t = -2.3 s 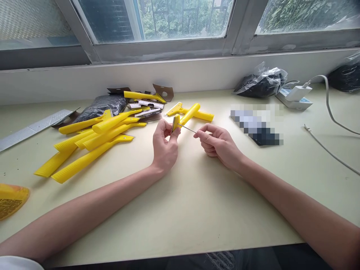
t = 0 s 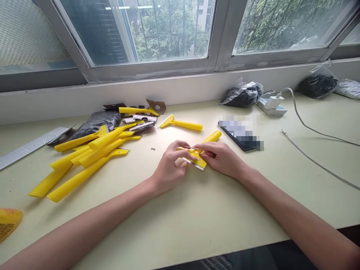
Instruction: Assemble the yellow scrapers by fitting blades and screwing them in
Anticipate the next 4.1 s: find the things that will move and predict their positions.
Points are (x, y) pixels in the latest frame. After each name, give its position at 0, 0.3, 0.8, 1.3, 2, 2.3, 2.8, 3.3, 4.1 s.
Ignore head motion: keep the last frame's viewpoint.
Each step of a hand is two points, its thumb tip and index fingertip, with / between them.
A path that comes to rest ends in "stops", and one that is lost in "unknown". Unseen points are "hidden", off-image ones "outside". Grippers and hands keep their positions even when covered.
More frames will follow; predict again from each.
yellow scraper with blade: (200, 152) (197, 152) (193, 153) (193, 152) (193, 153) (192, 157) (191, 161) (190, 159) (193, 171)
small screwdriver: (202, 151) (199, 151) (195, 152) (195, 152) (195, 154) (193, 159) (192, 163) (194, 157) (158, 148)
left hand: (187, 161)/(196, 163) (163, 156)/(171, 147) (154, 148)/(156, 146) (154, 148)/(154, 148) (153, 149)/(154, 151) (172, 164)/(175, 165) (172, 167)/(176, 168) (177, 178)/(177, 172) (172, 179)/(174, 182)
right hand: (203, 154)/(192, 150) (201, 155)/(191, 150) (198, 155)/(188, 151) (197, 155)/(187, 151) (196, 156)/(188, 153) (194, 160)/(184, 157) (192, 165)/(183, 161) (192, 162)/(183, 157) (154, 152)/(156, 154)

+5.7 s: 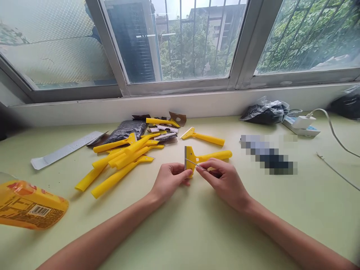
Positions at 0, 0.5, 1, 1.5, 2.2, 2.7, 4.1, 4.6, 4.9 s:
yellow scraper with blade: (201, 159) (205, 163) (207, 161) (202, 158) (203, 158) (203, 159) (193, 148) stops
small screwdriver: (202, 167) (199, 173) (202, 171) (211, 177) (212, 177) (211, 178) (205, 171) stops
left hand: (197, 172)/(195, 173) (199, 176)/(198, 175) (201, 178)/(200, 175) (196, 173)/(193, 171) (196, 174)/(193, 171) (194, 173)/(192, 170) (190, 166)/(182, 167) stops
right hand: (199, 169)/(199, 172) (196, 174)/(196, 177) (196, 172)/(201, 175) (209, 176)/(207, 180) (211, 176)/(213, 185) (209, 175)/(208, 183) (206, 173)/(209, 177) stops

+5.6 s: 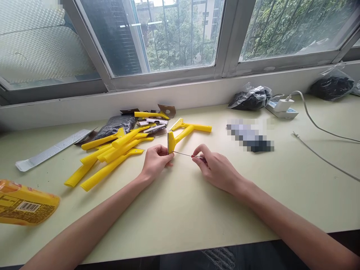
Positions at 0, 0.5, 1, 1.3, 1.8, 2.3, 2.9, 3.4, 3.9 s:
right hand: (195, 158)/(194, 157) (195, 157)/(196, 159) (196, 156)/(193, 156) (194, 155)/(198, 164) (194, 156)/(198, 164) (195, 156)/(196, 164) (194, 157)/(193, 158) (193, 155)/(196, 161) (194, 158)/(196, 166)

